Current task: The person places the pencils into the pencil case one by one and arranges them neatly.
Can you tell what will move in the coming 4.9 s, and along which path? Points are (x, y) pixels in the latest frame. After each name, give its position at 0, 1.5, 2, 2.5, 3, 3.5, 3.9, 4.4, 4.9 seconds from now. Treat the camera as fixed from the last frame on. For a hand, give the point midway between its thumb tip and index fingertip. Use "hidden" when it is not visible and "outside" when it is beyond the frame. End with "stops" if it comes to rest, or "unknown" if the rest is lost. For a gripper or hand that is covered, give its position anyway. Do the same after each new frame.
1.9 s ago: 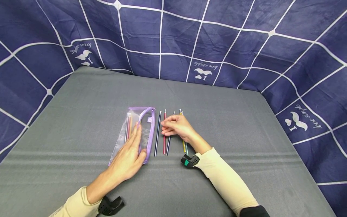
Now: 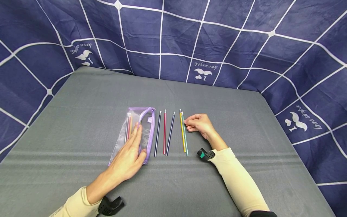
teal pencil: (185, 134) (188, 136) (189, 135) (189, 133) (189, 130) (187, 129) (183, 128) (177, 128) (169, 128)
right hand: (183, 123) (185, 130) (187, 128) (188, 126) (188, 124) (186, 122) (183, 120) (176, 121) (169, 121)

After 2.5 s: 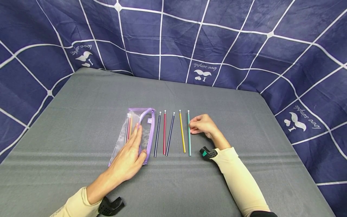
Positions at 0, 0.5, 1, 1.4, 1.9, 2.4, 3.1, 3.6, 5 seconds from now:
teal pencil: (189, 133) (189, 131) (187, 130) (183, 129) (177, 128) (169, 128) (159, 128) (154, 129) (142, 133)
right hand: (188, 126) (188, 124) (186, 122) (182, 121) (176, 121) (168, 121) (160, 121) (153, 125) (143, 129)

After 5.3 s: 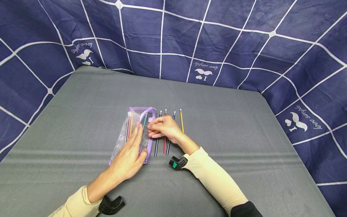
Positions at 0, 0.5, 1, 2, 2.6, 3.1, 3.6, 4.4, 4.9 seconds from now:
right hand: (145, 128) (149, 126) (156, 125) (171, 122) (179, 122) (179, 126) (180, 126) (181, 124) (179, 123)

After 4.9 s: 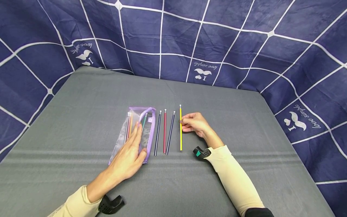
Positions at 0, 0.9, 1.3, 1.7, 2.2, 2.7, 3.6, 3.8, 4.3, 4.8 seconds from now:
yellow pencil: (181, 128) (174, 127) (169, 126) (164, 127) (157, 128) (151, 130) (142, 128) (140, 127) stops
right hand: (179, 122) (173, 122) (168, 121) (164, 121) (157, 123) (150, 129) (141, 131) (140, 131) (141, 130) (143, 128)

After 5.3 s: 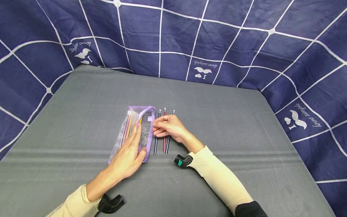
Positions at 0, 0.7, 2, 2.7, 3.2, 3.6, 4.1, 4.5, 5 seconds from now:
dark blue pencil: (170, 133) (170, 133) (170, 133) (172, 132) (172, 132) (173, 131) (172, 129) (171, 126) (165, 126)
right hand: (150, 125) (162, 123) (167, 127) (168, 127) (170, 126) (171, 124) (171, 123) (170, 120) (166, 120)

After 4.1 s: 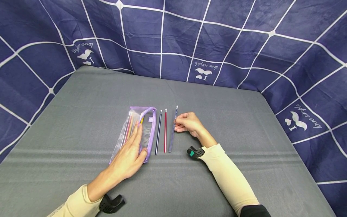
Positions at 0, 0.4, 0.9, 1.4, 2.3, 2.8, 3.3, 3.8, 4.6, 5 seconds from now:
dark blue pencil: (173, 129) (172, 127) (166, 127) (162, 127) (154, 129) (149, 131) (146, 132) (143, 127) stops
right hand: (172, 123) (171, 121) (167, 120) (163, 120) (153, 125) (147, 128) (144, 130) (143, 130) (148, 128) (152, 126)

